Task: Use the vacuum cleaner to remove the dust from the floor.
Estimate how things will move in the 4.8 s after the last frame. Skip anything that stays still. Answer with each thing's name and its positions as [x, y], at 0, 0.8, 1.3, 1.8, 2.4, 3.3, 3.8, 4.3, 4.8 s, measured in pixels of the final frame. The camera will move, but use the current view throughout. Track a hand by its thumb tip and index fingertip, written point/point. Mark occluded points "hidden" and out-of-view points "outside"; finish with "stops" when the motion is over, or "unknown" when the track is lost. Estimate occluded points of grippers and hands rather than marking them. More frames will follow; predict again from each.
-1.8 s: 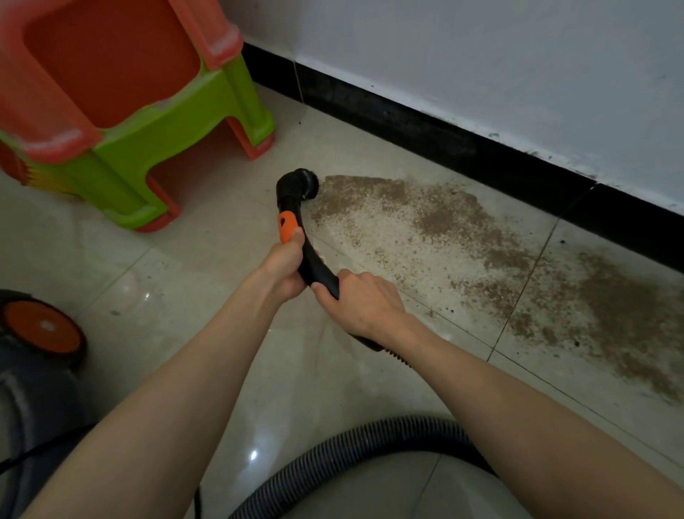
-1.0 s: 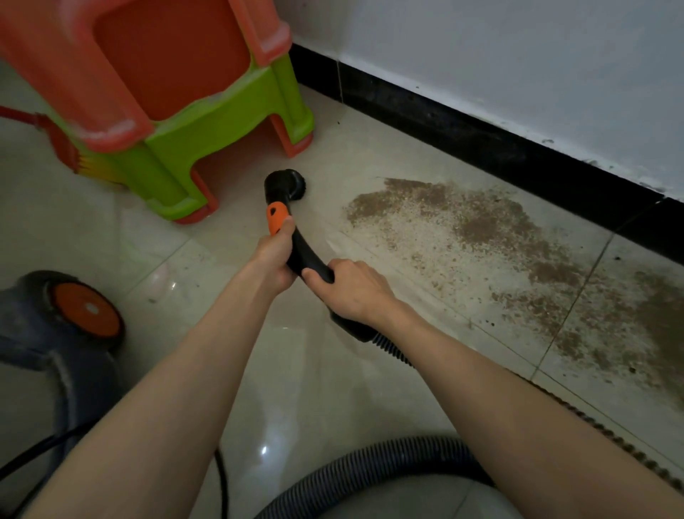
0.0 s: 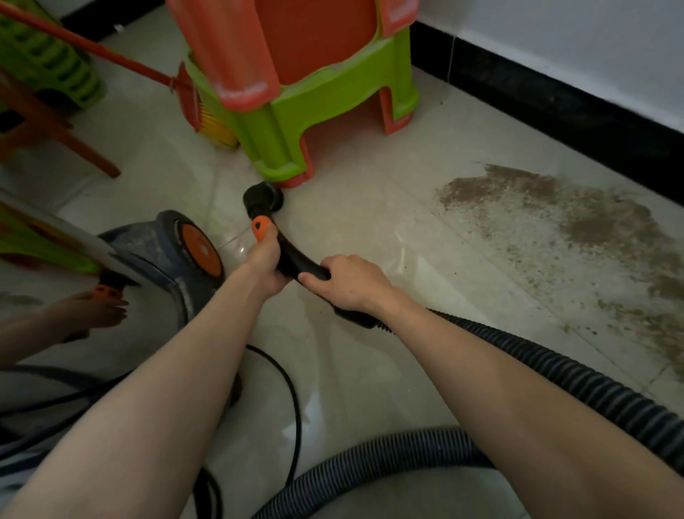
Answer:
black and orange vacuum hose handle with brush nozzle: [293, 260] [327, 322] [369, 326] [473, 295] [485, 260] [525, 221] [462, 253] [491, 285] [529, 263]
left hand: [271, 219]/[289, 239] [287, 280]/[300, 294] [338, 282]/[344, 295] [440, 240]/[441, 261] [461, 208]/[456, 229] [521, 166]/[517, 196] [439, 199]/[440, 222] [460, 233]/[459, 251] [503, 212]/[504, 233]
right hand: [297, 272]/[323, 282] [334, 336]/[361, 349] [384, 343]/[411, 367] [487, 317]/[505, 341] [500, 274]/[510, 301] [523, 229]/[537, 261] [471, 266]/[489, 292] [509, 305]/[535, 334] [546, 277]/[558, 307]

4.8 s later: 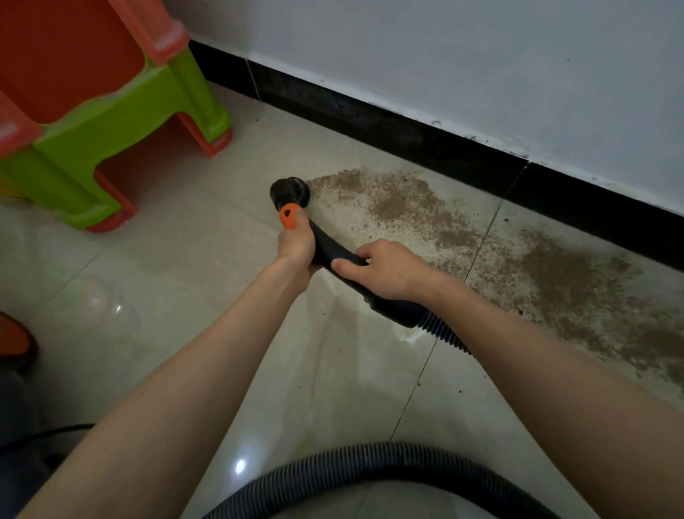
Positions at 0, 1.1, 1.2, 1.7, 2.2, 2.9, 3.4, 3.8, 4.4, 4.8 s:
black and orange vacuum hose handle with brush nozzle: [327, 249] [432, 228] [421, 223] [381, 203] [473, 262] [446, 268] [382, 257] [377, 246] [386, 250] [403, 243]
left hand: [300, 210]/[312, 228] [417, 179]/[417, 198] [404, 176]/[407, 195] [368, 160]/[367, 181] [464, 209]/[458, 232] [440, 214]/[432, 233] [379, 195]/[373, 218] [374, 181]/[369, 204] [382, 189]/[373, 209] [393, 178]/[379, 200]
right hand: [327, 259]/[351, 281] [433, 233]/[448, 263] [421, 229]/[437, 258] [381, 209]/[396, 232] [472, 270]/[488, 302] [447, 279]/[461, 316] [390, 302]/[415, 299] [382, 290]/[404, 286] [391, 291]/[408, 292] [412, 274]/[423, 273]

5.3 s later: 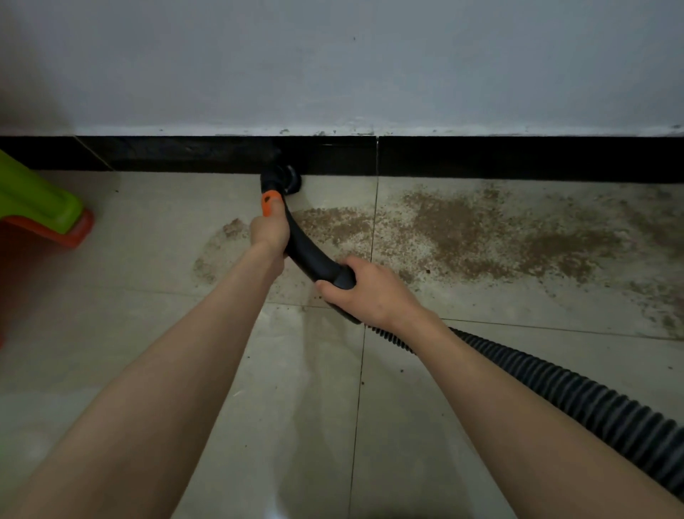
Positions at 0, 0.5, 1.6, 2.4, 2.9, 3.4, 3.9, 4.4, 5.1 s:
black and orange vacuum hose handle with brush nozzle: [303, 251] [366, 280] [304, 288] [271, 291] [195, 304] [236, 297] [235, 260] [288, 263] [367, 263]
left hand: [274, 192]/[276, 217] [356, 214]/[356, 235] [287, 223]/[294, 241] [248, 231]/[256, 246] [165, 241]/[178, 257] [208, 241]/[223, 258] [206, 209]/[216, 229] [260, 209]/[271, 229] [346, 200]/[346, 223]
right hand: [314, 280]/[333, 277] [375, 320]/[394, 330] [308, 325]/[326, 330] [272, 326]/[292, 329] [190, 335]/[219, 336] [238, 334]/[266, 333] [237, 288]/[263, 288] [291, 295]/[315, 295] [370, 295]/[392, 307]

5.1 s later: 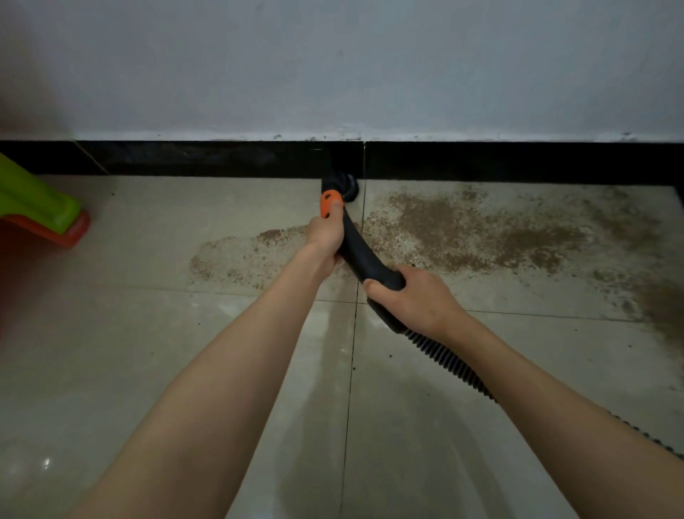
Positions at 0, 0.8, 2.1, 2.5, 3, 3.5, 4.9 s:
black and orange vacuum hose handle with brush nozzle: [357, 254] [353, 282] [351, 308] [353, 313] [358, 287] [358, 318] [341, 392]
left hand: [337, 197]/[338, 220] [330, 225]/[331, 244] [329, 244]/[333, 268] [329, 254]/[328, 273] [338, 225]/[335, 246] [348, 251]/[351, 271] [318, 325]/[325, 337]
right hand: [360, 280]/[380, 290] [362, 317]/[380, 326] [364, 352]/[390, 353] [369, 361]/[391, 362] [365, 318]/[386, 327] [369, 360]/[389, 363] [350, 454]/[386, 448]

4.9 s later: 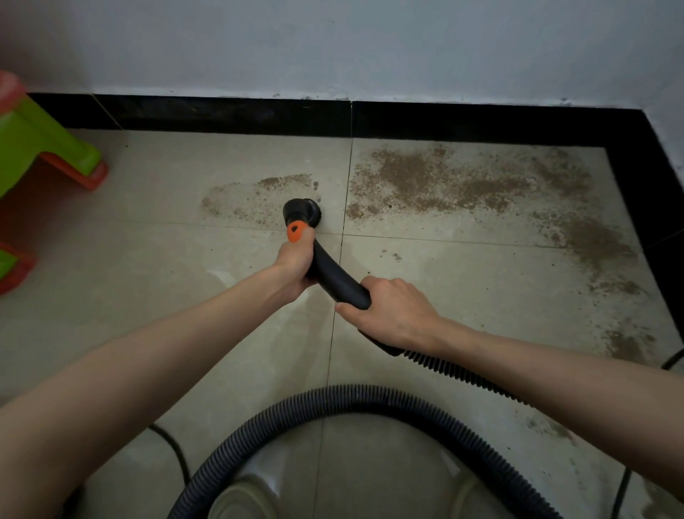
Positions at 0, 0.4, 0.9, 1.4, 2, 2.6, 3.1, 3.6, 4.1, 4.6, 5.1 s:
black and orange vacuum hose handle with brush nozzle: [329, 273] [325, 272] [336, 236] [341, 238] [308, 283] [326, 226] [356, 194] [345, 200] [323, 216] [328, 227] [326, 198]
left hand: [312, 230]/[317, 244] [309, 234]/[313, 246] [323, 198]/[324, 210] [330, 197]/[332, 214] [281, 244]/[290, 260] [309, 185]/[310, 200] [344, 164]/[356, 178] [333, 168]/[343, 184] [309, 187]/[321, 198] [312, 195]/[323, 210] [316, 167]/[322, 186]
right hand: [335, 300]/[360, 302] [333, 295]/[358, 299] [338, 254]/[359, 263] [340, 258]/[362, 269] [322, 305]/[347, 301] [326, 243]/[345, 256] [354, 205]/[352, 231] [344, 207]/[339, 235] [325, 228]/[326, 258] [329, 242]/[330, 271] [321, 208]/[315, 234]

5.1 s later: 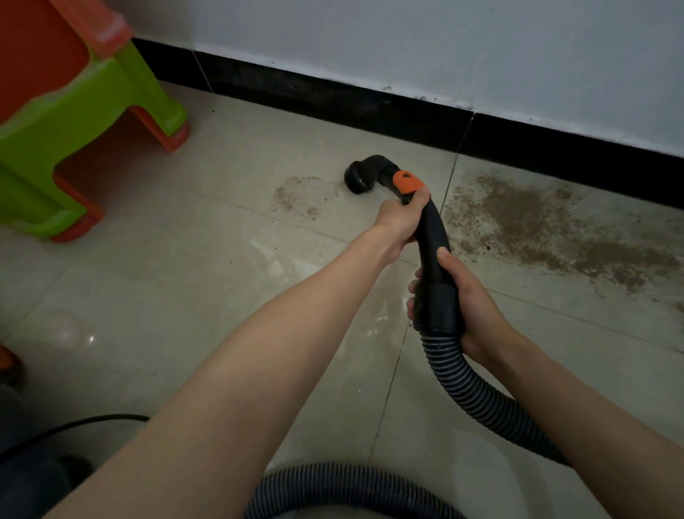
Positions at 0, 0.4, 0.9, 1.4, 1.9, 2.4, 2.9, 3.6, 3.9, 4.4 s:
black and orange vacuum hose handle with brush nozzle: [432, 233] [400, 252] [401, 258] [374, 218] [340, 211] [363, 234] [332, 246] [256, 319] [270, 336] [323, 345]
left hand: [425, 190]/[423, 212] [388, 207]/[393, 226] [389, 212]/[395, 231] [369, 178]/[372, 194] [329, 173]/[334, 188] [349, 192]/[354, 208] [315, 205]/[319, 218] [216, 270]/[230, 286] [229, 289]/[239, 301] [294, 287]/[301, 296]
right hand: [430, 251]/[411, 278] [402, 272]/[388, 303] [397, 279]/[388, 306] [367, 232]/[358, 261] [333, 223]/[331, 255] [357, 249]/[354, 281] [329, 265]/[333, 295] [256, 349]/[276, 378] [279, 370]/[310, 391] [334, 393]/[371, 395]

